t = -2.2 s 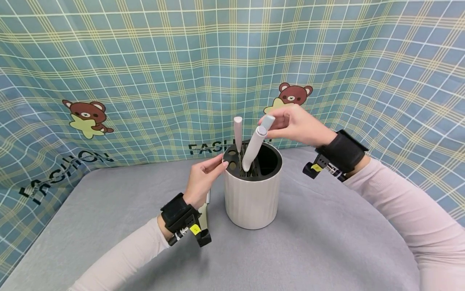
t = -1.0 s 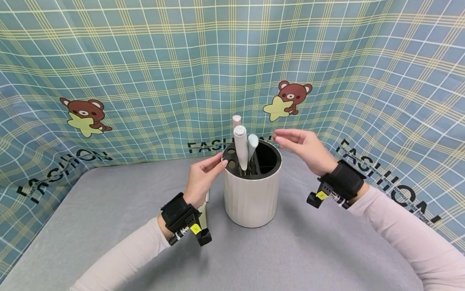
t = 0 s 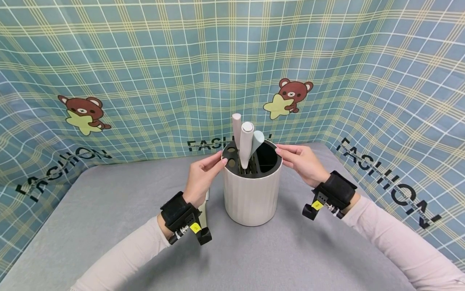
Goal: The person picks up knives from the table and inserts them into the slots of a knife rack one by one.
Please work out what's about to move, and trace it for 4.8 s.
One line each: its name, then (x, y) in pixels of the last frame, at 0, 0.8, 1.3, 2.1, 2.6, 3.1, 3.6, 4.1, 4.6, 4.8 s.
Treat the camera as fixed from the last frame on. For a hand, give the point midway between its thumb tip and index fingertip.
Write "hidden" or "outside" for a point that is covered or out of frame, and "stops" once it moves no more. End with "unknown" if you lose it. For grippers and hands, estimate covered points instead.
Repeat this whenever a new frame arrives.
cream-handled knife: (203, 205) (203, 205) (203, 205) (202, 203) (202, 203) (203, 203) (206, 200) (206, 196) stops
left hand: (224, 156) (209, 163) (210, 193) (201, 212) (202, 215) (203, 216) (207, 208) (208, 202) (209, 197) (208, 193)

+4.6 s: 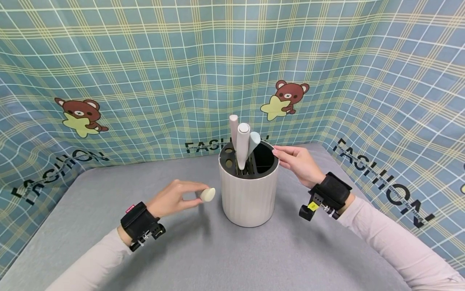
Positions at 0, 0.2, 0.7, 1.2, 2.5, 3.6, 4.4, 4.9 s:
cream-handled knife: (205, 196) (204, 194) (203, 186) (203, 185) (229, 184) (232, 190) (236, 187) (239, 182)
left hand: (206, 198) (205, 194) (206, 185) (209, 179) (238, 178) (243, 183) (226, 163) (216, 158)
right hand: (274, 150) (275, 150) (274, 150) (278, 145) (250, 167) (243, 172) (247, 165) (253, 162)

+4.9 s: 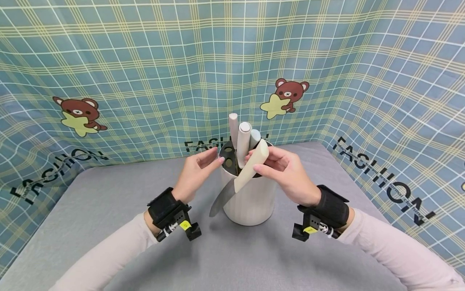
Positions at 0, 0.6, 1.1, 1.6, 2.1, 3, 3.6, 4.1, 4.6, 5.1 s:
cream-handled knife: (238, 181) (247, 176) (257, 171) (274, 164) (291, 155) (312, 142) (317, 136) (314, 133) (313, 128) (309, 121)
right hand: (253, 161) (267, 154) (284, 147) (308, 138) (331, 130) (354, 122) (359, 118) (356, 114) (354, 106) (349, 95)

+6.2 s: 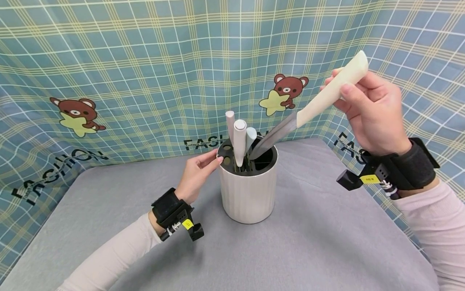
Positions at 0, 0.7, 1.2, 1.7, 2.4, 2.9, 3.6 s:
cream-handled knife: (302, 116) (286, 118) (270, 132) (264, 142) (257, 153) (255, 155) (254, 155)
right hand: (338, 80) (314, 85) (285, 102) (277, 114) (269, 132) (266, 133) (265, 130)

